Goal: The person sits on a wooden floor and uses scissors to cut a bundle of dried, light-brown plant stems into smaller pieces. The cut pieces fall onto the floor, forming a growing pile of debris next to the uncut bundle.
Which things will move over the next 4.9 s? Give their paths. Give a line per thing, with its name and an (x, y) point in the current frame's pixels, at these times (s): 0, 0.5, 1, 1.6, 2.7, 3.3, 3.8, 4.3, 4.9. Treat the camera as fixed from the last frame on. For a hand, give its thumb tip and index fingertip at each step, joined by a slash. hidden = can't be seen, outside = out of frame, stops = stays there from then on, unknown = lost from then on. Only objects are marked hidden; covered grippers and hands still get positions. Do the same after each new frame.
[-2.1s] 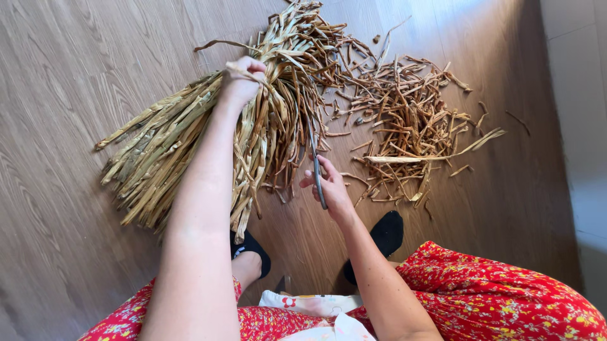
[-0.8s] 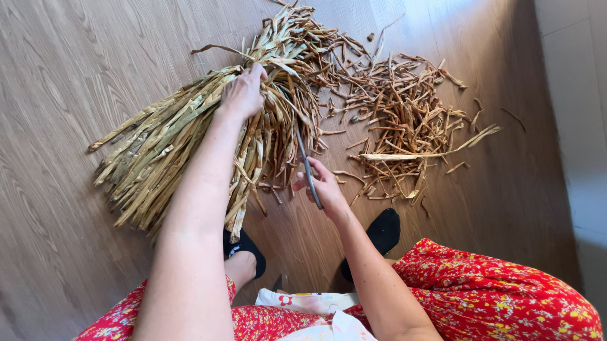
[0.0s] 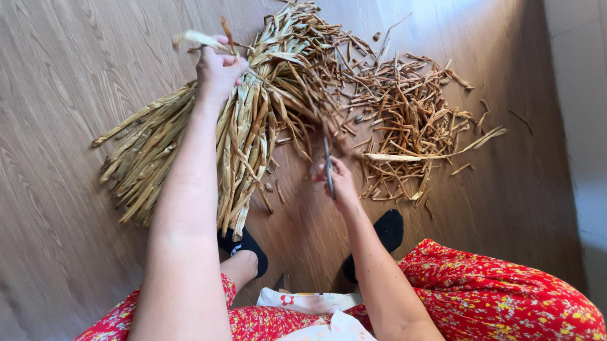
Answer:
metal scissors: (328, 161) (324, 167) (310, 206) (313, 190) (306, 190) (302, 233) (309, 261) (324, 297) (324, 297)
large bundle of dried stems: (228, 118) (228, 118) (228, 118) (217, 134) (184, 119) (185, 175) (193, 340) stops
single dried binding strand: (207, 41) (181, 39) (154, 49) (154, 49) (154, 49) (154, 49) (154, 49) (154, 49) hidden
handful of dried stems: hidden hidden hidden hidden hidden hidden (238, 189) (268, 203) (264, 238)
left hand: (244, 51)/(223, 28) (171, 32)/(129, 17) (224, 113)/(223, 114) (292, 112)/(298, 108) (218, 128)/(170, 73) (168, 156)/(157, 136) (247, 160)/(245, 155) (281, 192)/(280, 178) (221, 150)/(203, 131)
right hand: (320, 166)/(323, 156) (317, 166)/(323, 156) (305, 200)/(304, 187) (309, 192)/(311, 181) (305, 191)/(307, 177) (298, 220)/(299, 205) (305, 246)/(310, 216) (326, 221)/(319, 209) (295, 270)/(288, 260)

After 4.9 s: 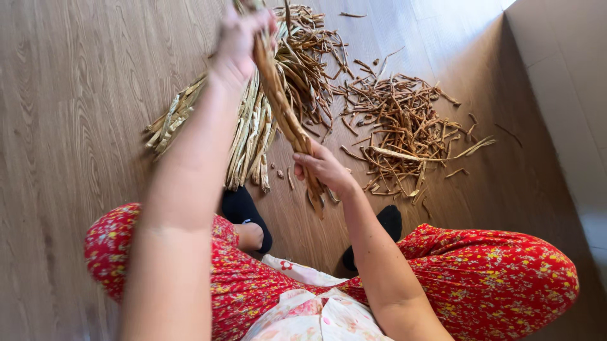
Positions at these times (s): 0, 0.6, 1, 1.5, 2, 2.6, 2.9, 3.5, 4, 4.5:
metal scissors: (318, 176) (318, 176) (318, 176) (318, 176) (318, 176) (315, 175) (315, 174) (338, 126) (364, 144) (365, 150)
handful of dried stems: (280, 104) (330, 156) (297, 102) (290, 136) (301, 159) (276, 110) (270, 98) (270, 86) (285, 97) (287, 100)
left hand: (265, 13)/(258, 7) (316, 149)/(355, 105) (316, 107)/(307, 112) (307, 134)/(310, 149) (304, 168)/(301, 179) (298, 98)/(308, 114) (298, 90)/(295, 104) (300, 70)/(300, 73) (317, 99)/(316, 101) (320, 104)/(315, 108)
right hand: (298, 155)/(294, 151) (326, 140)/(315, 147) (375, 107)/(352, 102) (324, 124)/(323, 118) (339, 132)/(339, 115) (320, 179)/(329, 172) (327, 192)/(329, 184) (331, 158)/(346, 130) (355, 157)/(354, 142) (353, 159)/(354, 151)

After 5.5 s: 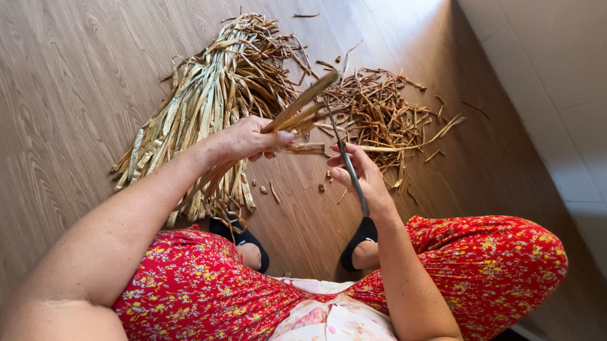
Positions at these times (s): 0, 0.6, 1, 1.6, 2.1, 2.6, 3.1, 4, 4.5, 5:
metal scissors: (343, 153) (340, 156) (363, 143) (355, 145) (379, 137) (357, 137) (363, 130) (448, 138) (289, 180) (286, 204)
handful of dried stems: (256, 140) (255, 144) (256, 150) (250, 149) (260, 159) (280, 175) (306, 160) (363, 145) (228, 119) (219, 125)
left hand: (293, 136)/(287, 150) (289, 143)/(276, 158) (284, 166)/(281, 159) (282, 156)/(286, 148) (290, 168)/(300, 161) (299, 196)/(302, 190) (323, 176)/(321, 170) (333, 134)/(346, 172) (217, 39)/(228, 45) (223, 55)/(234, 62)
right hand: (332, 171)/(335, 149) (329, 173)/(333, 161) (348, 159)/(357, 132) (346, 157)/(345, 139) (352, 151)/(363, 131) (334, 161)/(344, 131) (327, 164)/(343, 133) (390, 150)/(411, 131) (275, 210)/(278, 194) (280, 218)/(278, 193)

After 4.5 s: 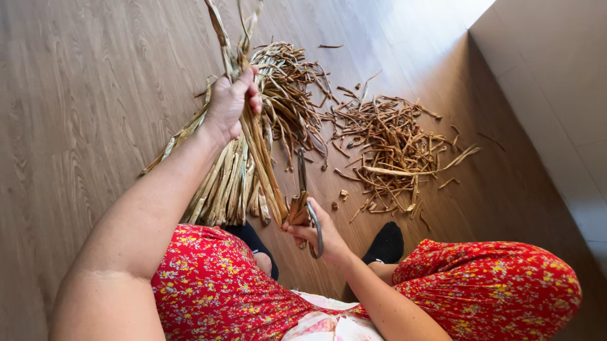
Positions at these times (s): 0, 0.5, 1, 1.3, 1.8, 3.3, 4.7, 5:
metal scissors: (305, 199) (299, 223) (340, 173) (334, 171) (329, 173) (344, 175) (348, 173) (356, 170)
handful of dried stems: (254, 137) (244, 143) (260, 133) (275, 151) (276, 161) (262, 153) (257, 144) (257, 150)
left hand: (252, 67)/(261, 72) (255, 81)/(264, 87) (270, 117)/(283, 116) (296, 146)/(291, 152) (303, 155)/(304, 160) (295, 157)/(300, 152) (282, 148)/(282, 151) (283, 156)/(281, 159)
right hand: (289, 227)/(294, 212) (293, 236)/(293, 212) (333, 184)/(343, 162) (322, 192)/(334, 165) (318, 196)/(331, 172) (340, 186)/(334, 177) (346, 181)/(334, 172) (356, 180)/(343, 170)

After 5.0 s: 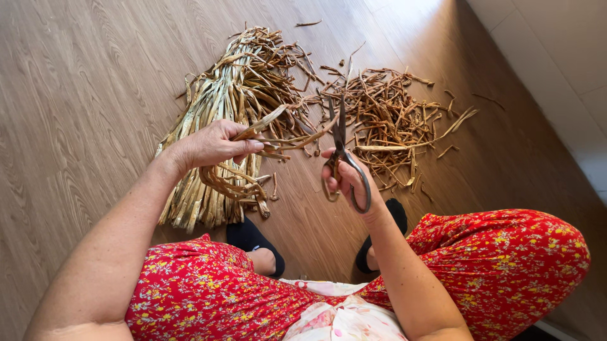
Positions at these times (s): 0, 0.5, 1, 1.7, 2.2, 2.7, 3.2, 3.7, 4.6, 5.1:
metal scissors: (340, 153) (331, 156) (337, 155) (289, 207) (304, 190) (439, 176) (422, 169) (445, 169) (305, 138) (301, 126)
handful of dried stems: (232, 145) (233, 148) (251, 156) (303, 130) (278, 116) (453, 150) (409, 148) (411, 154) stops
handful of dried stems: hidden hidden hidden hidden hidden hidden hidden hidden (169, 117) (241, 104)
left hand: (260, 148)/(260, 152) (264, 151)/(269, 151) (284, 161)/(285, 166) (315, 97)/(326, 123) (255, 31)/(267, 63) (314, 59)/(326, 49) (218, 59)/(227, 53) (159, 101)/(153, 97) (171, 91)/(174, 96) (242, 83)/(246, 76)
right hand: (340, 164)/(327, 155) (331, 166)/(320, 161) (333, 166)/(328, 162) (269, 216)/(279, 177) (289, 193)/(300, 168) (425, 163)/(431, 167) (409, 152)/(429, 165) (432, 160)/(454, 167) (295, 152)/(304, 138) (287, 136)/(298, 119)

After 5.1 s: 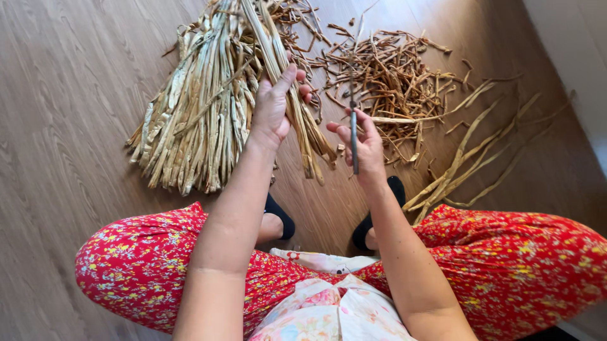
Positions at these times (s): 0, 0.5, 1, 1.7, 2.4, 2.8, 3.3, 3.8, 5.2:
metal scissors: (353, 118) (327, 126) (319, 160) (307, 188) (349, 145) (323, 175) (352, 167) (365, 167) (358, 167)
handful of dried stems: (287, 90) (284, 107) (293, 117) (255, 127) (233, 125) (246, 166) (239, 156) (242, 158) (215, 139)
left hand: (292, 66)/(293, 56) (285, 81)/(293, 82) (300, 103)/(304, 108) (274, 85)/(278, 86) (264, 109)/(267, 108) (264, 169)/(269, 154) (249, 163)/(255, 141) (252, 165)/(258, 144) (221, 148)/(226, 132)
right hand: (338, 130)/(348, 109) (315, 147)/(325, 122) (307, 170)/(314, 154) (303, 199)/(311, 187) (344, 163)/(340, 141) (321, 201)/(321, 169) (348, 194)/(345, 163) (360, 194)/(354, 162) (347, 192)/(349, 155)

